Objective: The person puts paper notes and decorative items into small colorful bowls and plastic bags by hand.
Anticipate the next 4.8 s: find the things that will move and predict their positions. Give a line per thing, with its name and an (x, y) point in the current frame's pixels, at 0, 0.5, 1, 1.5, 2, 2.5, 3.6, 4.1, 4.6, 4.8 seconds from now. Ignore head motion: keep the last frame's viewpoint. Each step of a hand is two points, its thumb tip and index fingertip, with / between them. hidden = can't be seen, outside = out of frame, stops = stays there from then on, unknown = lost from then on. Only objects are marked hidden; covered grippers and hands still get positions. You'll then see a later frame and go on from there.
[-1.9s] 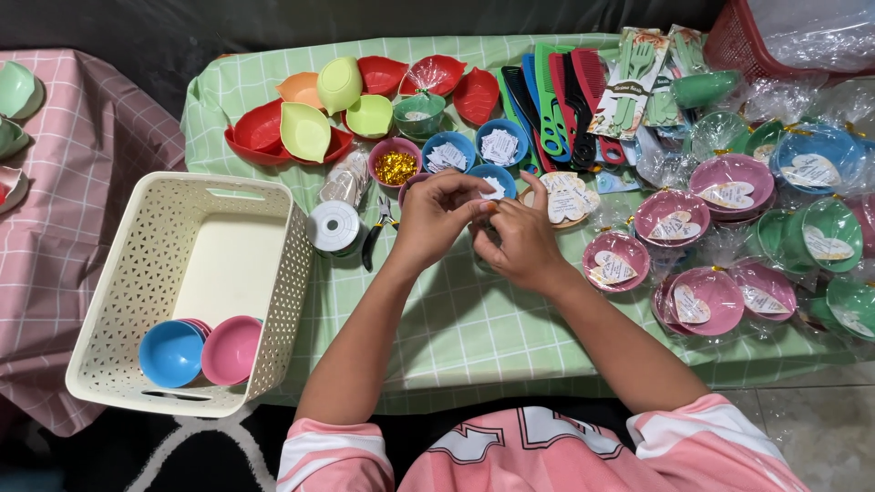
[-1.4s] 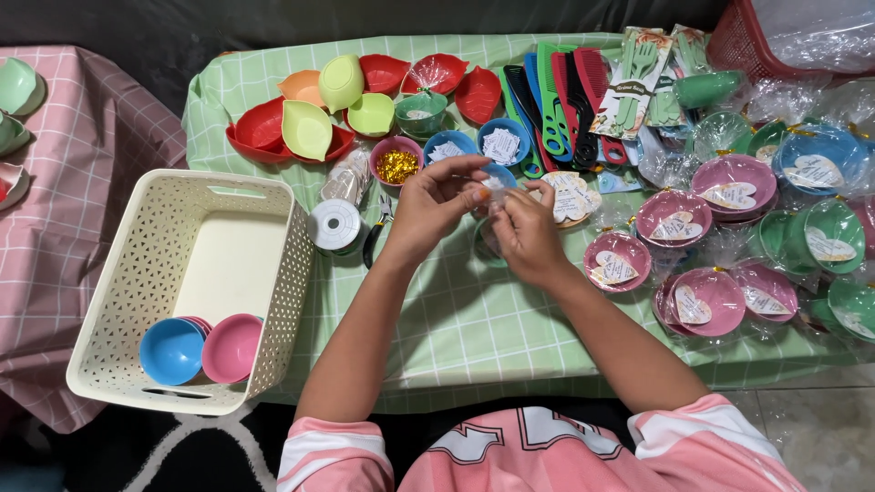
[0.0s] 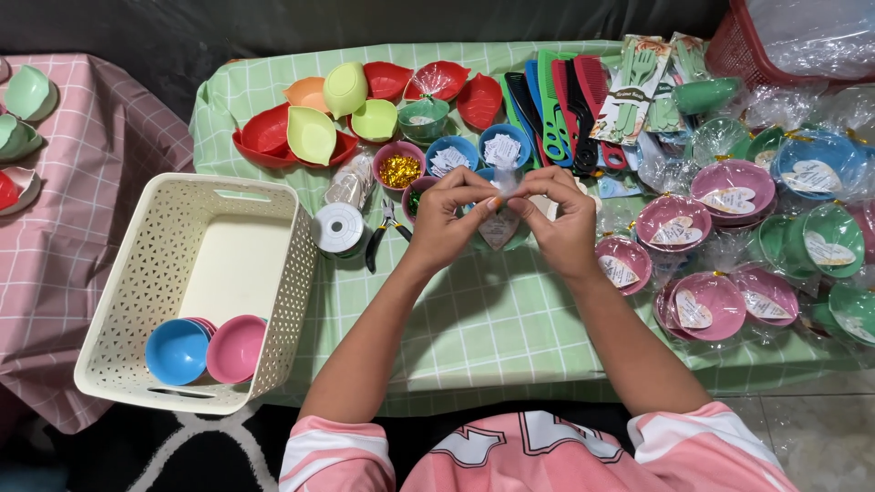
green bowl with heart tag in clear bag: (502, 225) (505, 230) (511, 236) (507, 245) (502, 245) (515, 253) (367, 179) (355, 176) stops
left hand: (497, 198)/(504, 190) (503, 201)/(514, 195) (517, 219)/(523, 207) (518, 217)/(519, 212) (519, 212)/(516, 216) (526, 226)/(524, 233) (341, 137)/(357, 139) (330, 145)/(345, 142) (331, 143)/(341, 141) (327, 143)/(338, 139)
right hand: (507, 200)/(513, 194) (505, 204)/(515, 201) (512, 209)/(525, 157) (511, 213)/(503, 180) (530, 200)/(550, 173) (512, 191)/(520, 189) (465, 191)/(462, 186) (408, 159)/(407, 158) stops

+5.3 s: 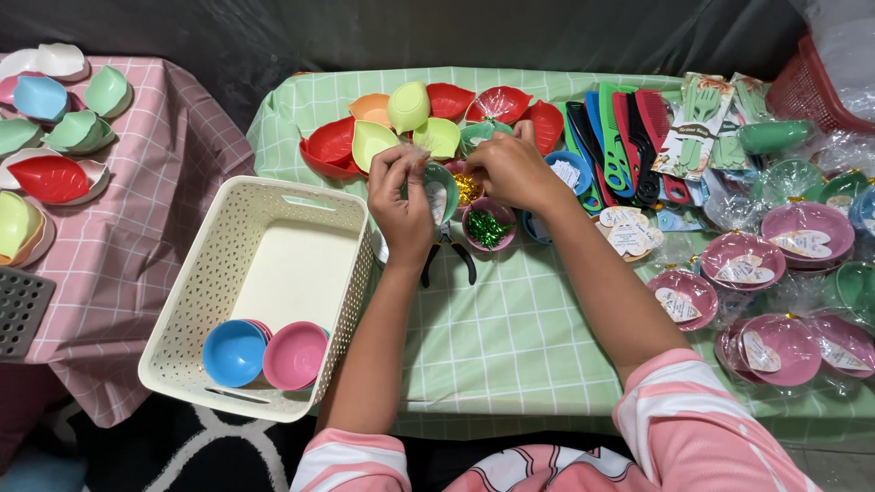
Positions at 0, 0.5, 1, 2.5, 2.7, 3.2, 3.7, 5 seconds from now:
green bowl with heart tag in clear bag: (436, 194) (457, 205) (464, 209) (463, 225) (460, 221) (468, 220) (475, 216) (445, 216)
gold twist tie: (461, 169) (460, 160) (471, 167) (466, 182) (464, 182) (469, 184) (477, 187) (465, 204)
left hand: (419, 156)/(429, 154) (453, 166)/(457, 153) (463, 171)/(465, 158) (462, 182)/(461, 145) (462, 180)/(469, 170) (470, 190)/(470, 176) (479, 185)/(476, 178) (464, 219)/(459, 220)
right hand: (480, 179)/(470, 179) (473, 169)/(455, 141) (474, 179)/(460, 117) (472, 199)/(475, 191) (468, 193)/(471, 189) (473, 194)/(475, 190) (482, 193)/(484, 190) (461, 205)/(464, 188)

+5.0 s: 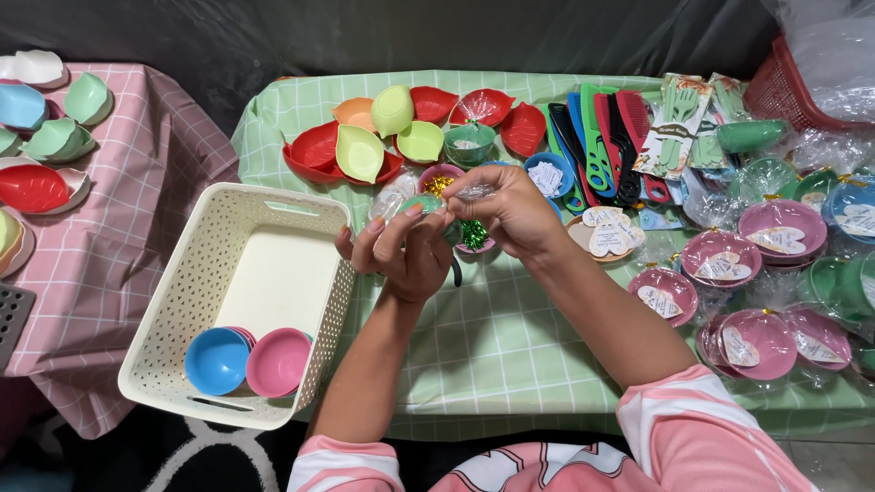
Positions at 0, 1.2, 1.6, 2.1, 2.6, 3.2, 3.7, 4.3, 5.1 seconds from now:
green bowl with heart tag in clear bag: (427, 219) (441, 195) (443, 200) (435, 210) (430, 204) (433, 211) (448, 218) (469, 221) (460, 211)
gold twist tie: (446, 206) (453, 164) (453, 164) (437, 181) (439, 180) (437, 185) (439, 180) (451, 186) (458, 183)
left hand: (444, 221)/(441, 223) (476, 195)/(464, 170) (469, 188)/(466, 168) (444, 180)/(438, 181) (434, 184)/(432, 195) (423, 181)/(424, 195) (437, 175)/(425, 169) (461, 187)/(455, 188) (462, 188)/(459, 188)
right hand: (442, 208)/(445, 191) (461, 167)/(462, 150) (458, 166)/(463, 147) (442, 183)/(443, 170) (441, 177)/(447, 168) (438, 182)/(442, 182) (447, 186)/(455, 131) (457, 179)/(455, 163) (460, 161)/(461, 164)

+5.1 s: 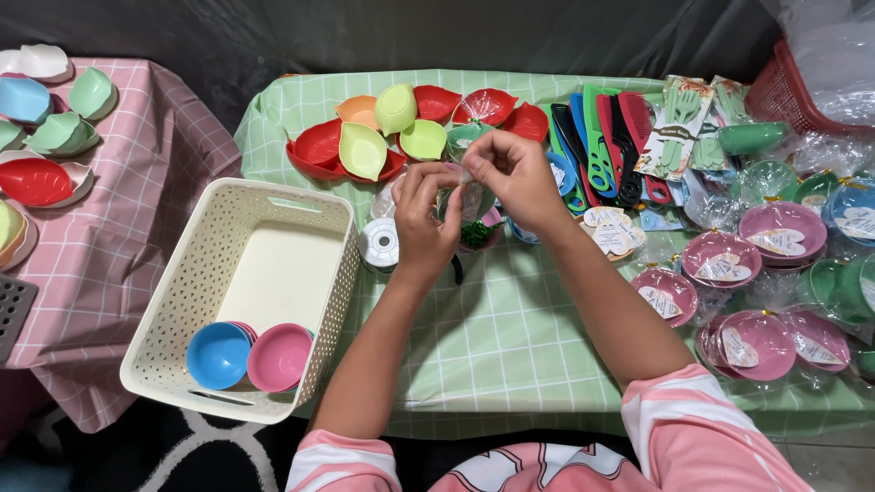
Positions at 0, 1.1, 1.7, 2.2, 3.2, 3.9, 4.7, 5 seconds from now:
green bowl with heart tag in clear bag: (462, 208) (472, 222) (468, 214) (456, 217) (472, 227) (460, 218) (469, 228) (470, 229)
gold twist tie: (461, 179) (462, 178) (444, 185) (439, 181) (448, 184) (457, 177) hidden hidden
left hand: (464, 185)/(462, 184) (467, 183)/(464, 184) (436, 170)/(428, 157) (415, 171)/(413, 170) (439, 179)/(441, 138) (459, 180)/(454, 173) (471, 192)/(468, 190) (473, 193)/(470, 192)
right hand: (462, 158)/(463, 160) (461, 161)/(458, 144) (451, 186)/(448, 171) (448, 179)/(445, 176) (457, 202)/(459, 197) (457, 164)/(455, 160) (462, 168)/(460, 160) (458, 179)/(464, 164)

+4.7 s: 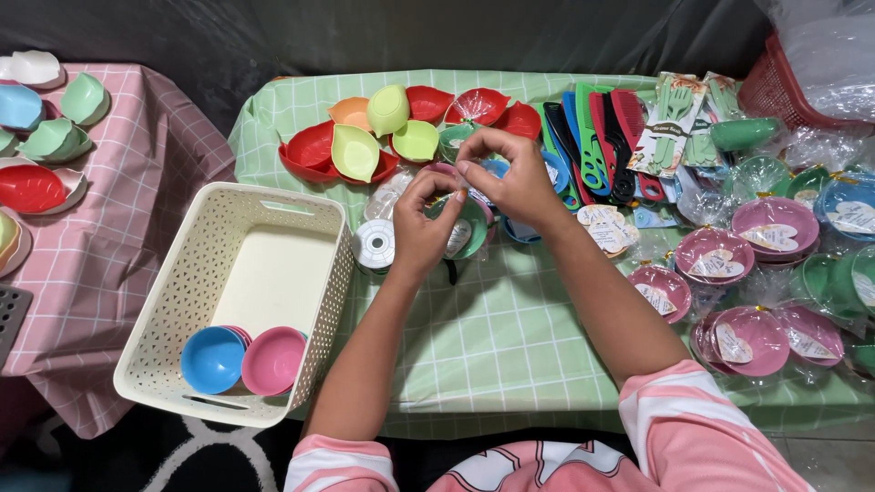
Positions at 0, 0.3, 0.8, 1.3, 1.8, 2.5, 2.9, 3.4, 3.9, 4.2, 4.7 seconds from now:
left hand: (465, 192)/(462, 190) (466, 193)/(464, 192) (467, 196)/(464, 195) (470, 200)/(467, 197) (473, 198)/(470, 192) (461, 191)/(457, 193) (463, 188)/(463, 185) (457, 187)/(450, 195) (443, 178)/(440, 187) (440, 180)/(434, 187) (457, 186)/(456, 167)
right hand: (455, 168)/(453, 161) (451, 180)/(457, 165) (454, 182)/(468, 177) (451, 190)/(468, 177) (450, 181)/(456, 180) (470, 152)/(469, 156) (447, 169)/(453, 172) (462, 149)/(444, 137) (457, 150)/(456, 157) (453, 159)/(451, 130) (454, 148)/(454, 119)

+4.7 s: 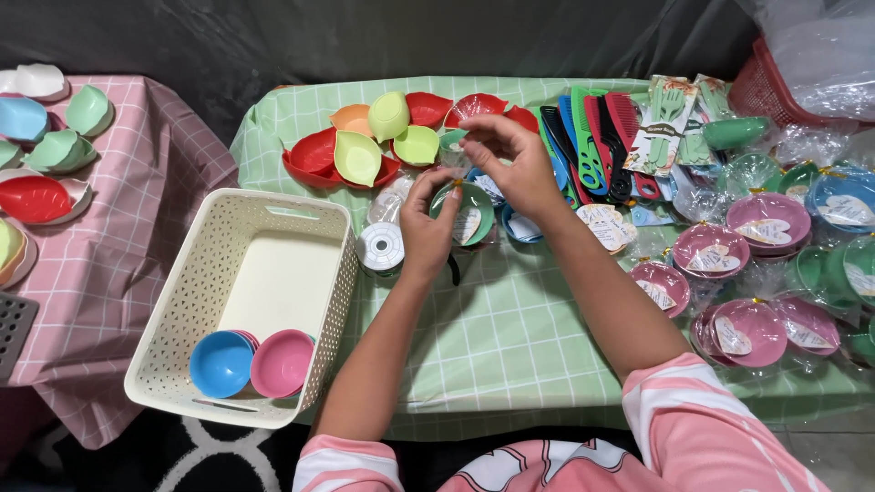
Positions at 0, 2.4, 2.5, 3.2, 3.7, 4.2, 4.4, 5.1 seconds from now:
green bowl with heart tag in clear bag: (465, 216) (654, 224) stops
empty clear plastic bag: hidden outside (815, 107) (522, 243) (510, 264) (519, 289) (511, 283) (521, 285)
left hand: (460, 187)/(459, 169) (475, 199)/(484, 200) (473, 198)/(489, 202) (497, 218)/(497, 208) (495, 220)/(493, 199) (510, 232)/(497, 238) (507, 227)/(492, 241) (276, 394)/(275, 314)
right hand: (457, 151)/(456, 123) outside outside (540, 201)/(567, 151) (527, 214)/(523, 193) (520, 221)/(516, 223) (531, 223)/(531, 233) (543, 214)/(542, 221)

